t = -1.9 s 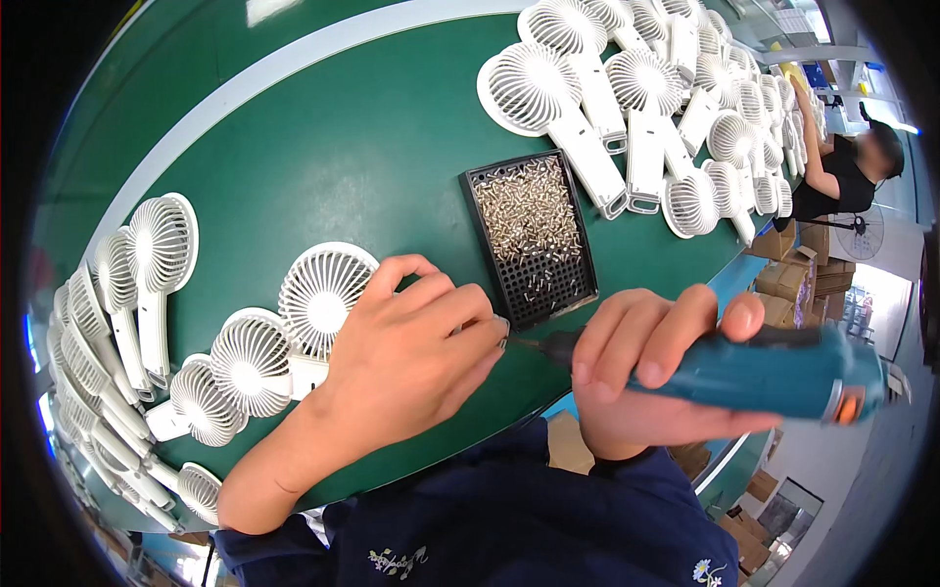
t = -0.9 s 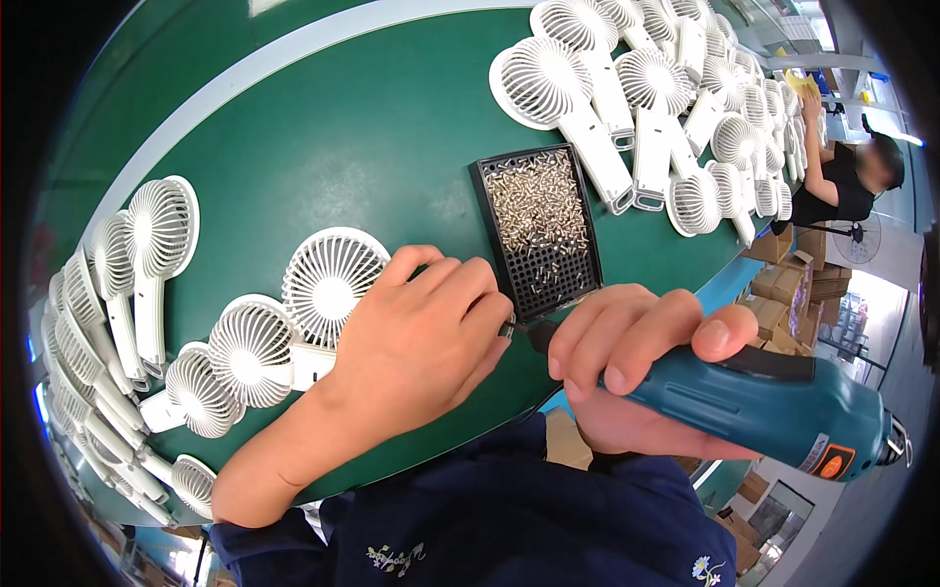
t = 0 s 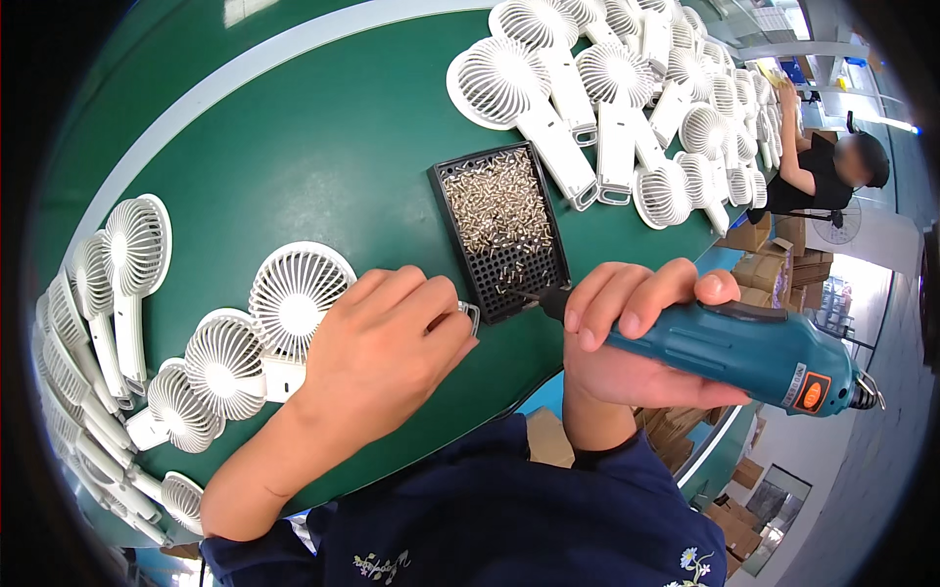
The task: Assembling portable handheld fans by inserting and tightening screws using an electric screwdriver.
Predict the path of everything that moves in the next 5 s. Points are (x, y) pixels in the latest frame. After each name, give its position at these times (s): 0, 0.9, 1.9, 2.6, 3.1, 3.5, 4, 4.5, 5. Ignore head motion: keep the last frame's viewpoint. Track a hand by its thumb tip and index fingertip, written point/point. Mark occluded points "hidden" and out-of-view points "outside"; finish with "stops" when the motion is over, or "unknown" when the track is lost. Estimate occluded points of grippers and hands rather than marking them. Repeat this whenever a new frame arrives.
teal electric screwdriver: (712, 346) (708, 350) (640, 513) (676, 441) (655, 362) (607, 311) (596, 314) (577, 300) (690, 336)
white handheld fan: (329, 311) (331, 307) (354, 304) (355, 304) (362, 312) (385, 245) outside stops
white handheld fan: (267, 374) (267, 374) (267, 374) (267, 374) (267, 374) (318, 302) outside stops
white handheld fan: (167, 415) (167, 415) (167, 415) (167, 415) (167, 415) (167, 415) (167, 415) (194, 342) (308, 335)
white handheld fan: (131, 291) (131, 291) (131, 291) (131, 291) (131, 291) (131, 291) (131, 291) (131, 291) (228, 349)
left hand: (458, 346)/(452, 332) (468, 347)/(469, 333) (450, 373)/(445, 367) (461, 382)/(487, 342) (407, 389)/(376, 308) (462, 373)/(474, 299) (156, 239)/(159, 145) (220, 357)/(175, 352) (340, 434)/(250, 360)
right hand: (749, 407)/(721, 274) (771, 399)/(729, 287) (630, 522)/(617, 461) (712, 485)/(692, 399) (699, 397)/(606, 313) (645, 318)/(565, 299) (636, 315)/(560, 294) (607, 305)/(533, 294) (726, 362)/(666, 302)

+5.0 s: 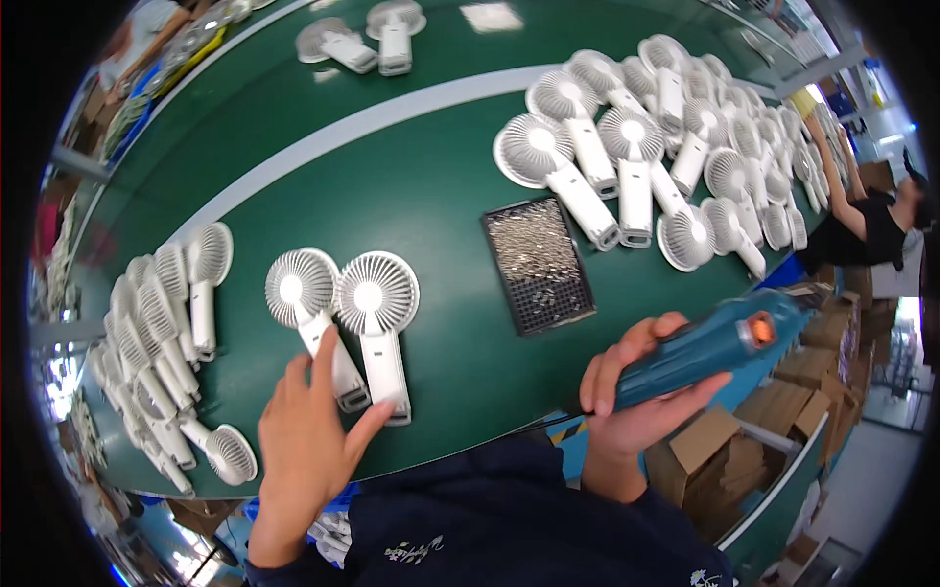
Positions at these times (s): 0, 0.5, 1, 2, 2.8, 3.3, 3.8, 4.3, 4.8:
teal electric screwdriver: (693, 352) (728, 304) (722, 298) (664, 371) (659, 389) (714, 345) (710, 367) (706, 351) (651, 423)
white handheld fan: (379, 332) (418, 317) (433, 308) stops
white handheld fan: (316, 324) (356, 334) (398, 363) stops
left hand: (387, 415)/(329, 344) (473, 391)/(463, 324) (494, 364)/(518, 328) (516, 364)/(517, 348) (515, 361)/(522, 338) (510, 353)/(514, 344) (525, 369)/(527, 342) (517, 366)/(522, 357) (508, 376)/(515, 360)
right hand: (734, 380)/(664, 319) (768, 353)/(720, 240) (771, 345)/(730, 236) (709, 433)/(651, 318) (690, 417)/(658, 350) (757, 398)/(725, 281) (769, 415)/(732, 300) (772, 388)/(726, 283) (664, 458)/(641, 385)

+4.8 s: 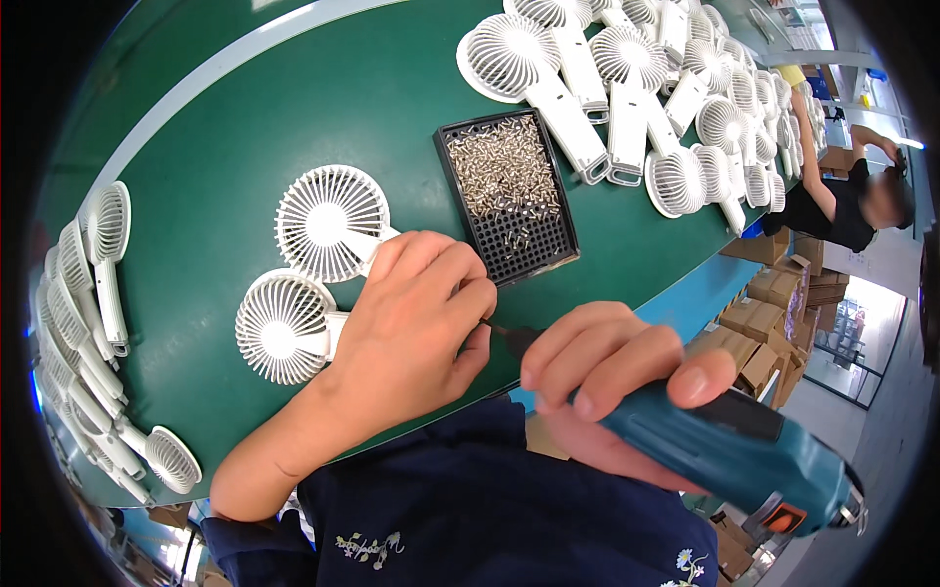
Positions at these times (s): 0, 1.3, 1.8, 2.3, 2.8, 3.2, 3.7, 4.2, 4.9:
teal electric screwdriver: (690, 434) (731, 330) (732, 319) (726, 338) (725, 343) (729, 355) (703, 444) (667, 476) (681, 459)
white handheld fan: (367, 247) (373, 249) (373, 249) (353, 242) (354, 239) (356, 239) (362, 238) (357, 230) (352, 239)
left hand: (470, 336)/(481, 319) (420, 318)/(486, 259) (418, 290)/(465, 248) (475, 335)/(486, 317) (474, 343)/(479, 328) (470, 347)/(477, 339) (445, 351)/(446, 346) (446, 339)/(445, 339) (439, 310)/(455, 309)
right hand: (699, 472)/(686, 388) (769, 395)/(770, 268) (759, 391)/(761, 257) (787, 386)/(760, 273) (783, 391)/(744, 275) (781, 418)/(716, 313) (705, 502)/(651, 388) (637, 496)/(616, 406) (726, 513)/(710, 424)

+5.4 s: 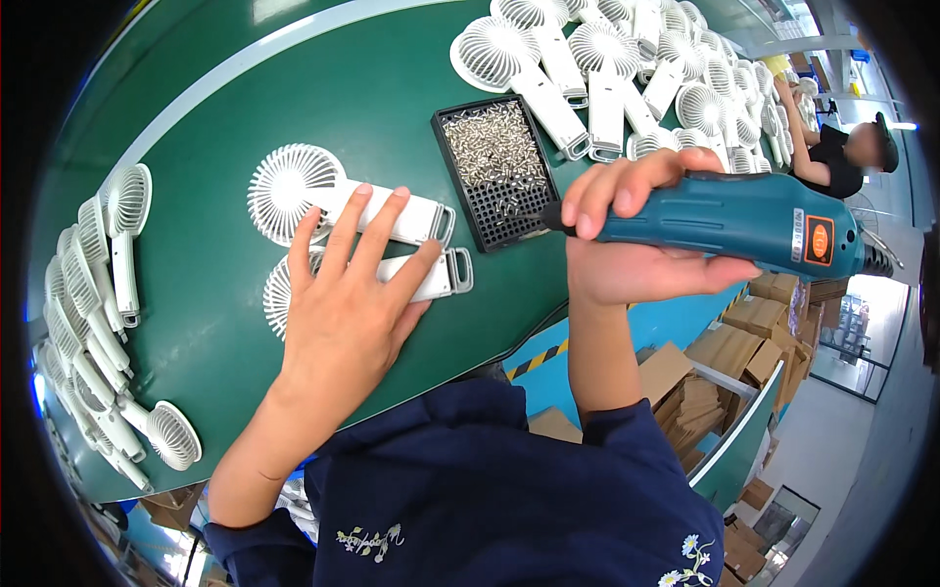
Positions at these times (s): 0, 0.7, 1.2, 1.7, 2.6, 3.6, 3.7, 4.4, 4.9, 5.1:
teal electric screwdriver: (712, 217) (708, 238) (690, 300) (668, 362) (664, 331) (554, 263) (560, 260) (556, 260) (508, 243) (494, 246)
white handheld fan: (347, 204) outside stops
white handheld fan: (374, 282) (335, 286) (335, 285) (337, 284) (344, 281) outside stops
white handheld fan: (151, 423) (151, 423) (151, 423) (151, 423) (151, 423) (151, 423) (155, 423) (193, 205) (285, 215) (289, 229)
white handheld fan: (122, 235) (122, 235) (122, 235) (122, 235) (122, 235) (122, 235) (122, 235) (143, 211) (228, 211) (224, 239)
left hand: (409, 302)/(427, 251) (454, 310)/(480, 258) (455, 315)/(457, 296) (451, 314)/(460, 286) (445, 296)/(464, 254) (119, 438)/(113, 387) (160, 462)/(144, 413) (207, 222)/(169, 216) (292, 235)/(238, 221) (308, 275)/(238, 237)
right hand: (759, 292)/(696, 144) (790, 285)/(727, 150) (763, 373)/(671, 220) (679, 454)/(615, 274) (720, 396)/(631, 256) (599, 254)/(528, 232) (602, 253)/(531, 231) (592, 264)/(524, 237) (544, 254)/(459, 241) (530, 253)/(446, 246)

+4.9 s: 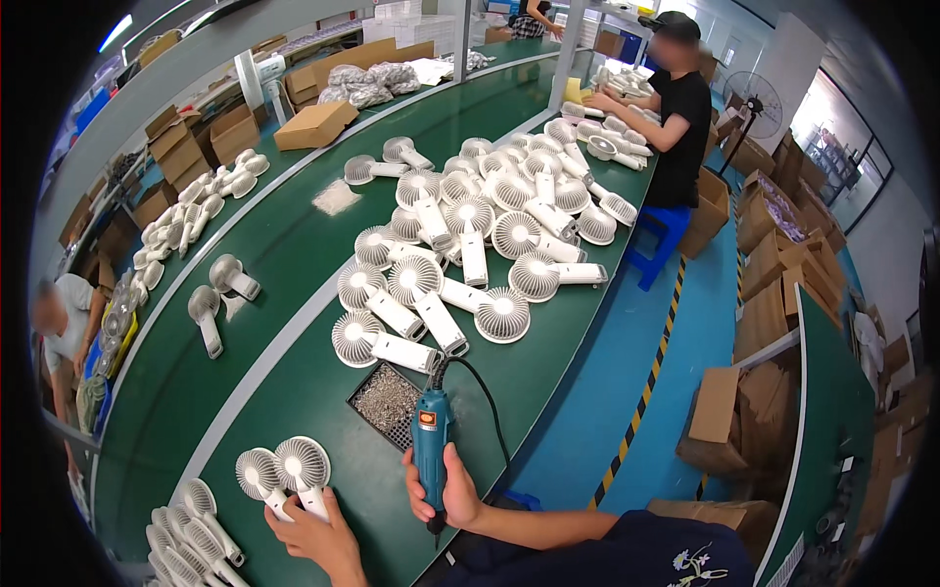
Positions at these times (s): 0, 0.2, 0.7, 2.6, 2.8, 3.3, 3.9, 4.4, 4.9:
teal electric screwdriver: (430, 448) (422, 455) (568, 405) (435, 386) (469, 370) (443, 397) (422, 402) (386, 435) (374, 421)
white handheld fan: (310, 487) (314, 494) (343, 472) (326, 481) (321, 480) (326, 492) stops
white handheld fan: (273, 495) (277, 509) (298, 500) (311, 531) stops
left hand: (319, 497)/(283, 498) (337, 516)/(286, 507) (388, 520)/(358, 472) (390, 487)/(380, 453) (383, 480)/(375, 448) (395, 487)/(382, 456) (399, 490)/(390, 478) (379, 474)/(374, 466) (378, 477)/(377, 472)
right hand: (453, 441)/(404, 462) (444, 446)/(398, 469) (604, 397)/(538, 380) (466, 367)/(396, 341) (512, 366)/(437, 330) (476, 380)/(404, 353) (454, 386)/(381, 362) (420, 447)/(344, 378) (421, 442)/(333, 384)

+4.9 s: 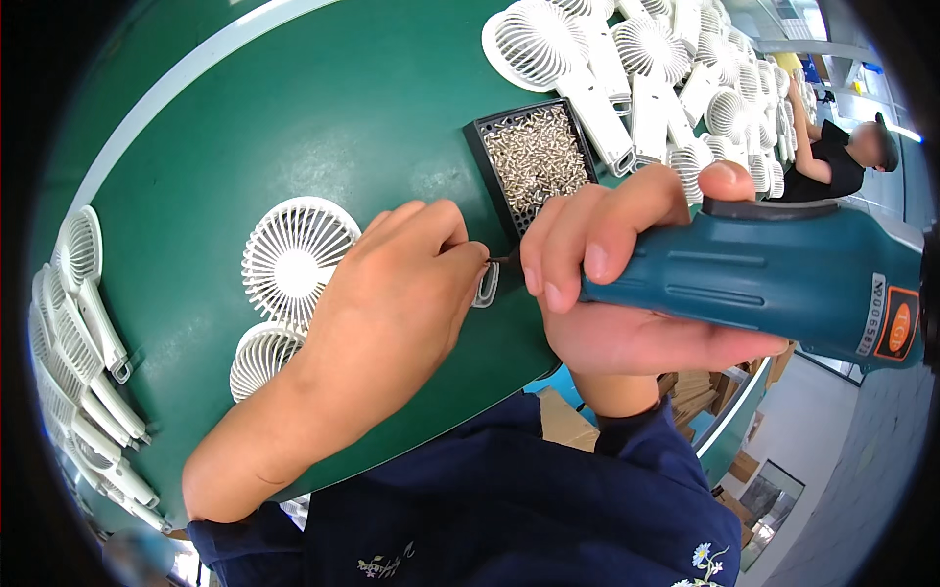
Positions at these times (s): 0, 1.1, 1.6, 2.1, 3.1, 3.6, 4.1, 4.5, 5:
teal electric screwdriver: (734, 273) (716, 234) (718, 331) (746, 356) (759, 457) (758, 454) (770, 422) (776, 392) (795, 401)
white handheld fan: (332, 267) (317, 268) (318, 268) (311, 265) (393, 274) stops
white handheld fan: (285, 361) (285, 361) (285, 361) (285, 361) (285, 361) (285, 361) (285, 361) (285, 361) (339, 440)
left hand: (460, 279)/(466, 271) (467, 206)/(477, 194) (469, 205)/(477, 197) (462, 199)/(471, 189) (453, 293)/(535, 278) (448, 291)/(541, 277) (433, 353)/(425, 339) (495, 368)/(507, 333) (478, 342)/(481, 319)
right hand: (783, 369)/(743, 148) (812, 289)/(740, 104) (783, 392)/(743, 178) (789, 433)/(820, 255) (775, 493)/(844, 426) (779, 491)/(846, 419) (795, 473)/(852, 395) (812, 425)/(854, 330) (808, 445)/(805, 328)

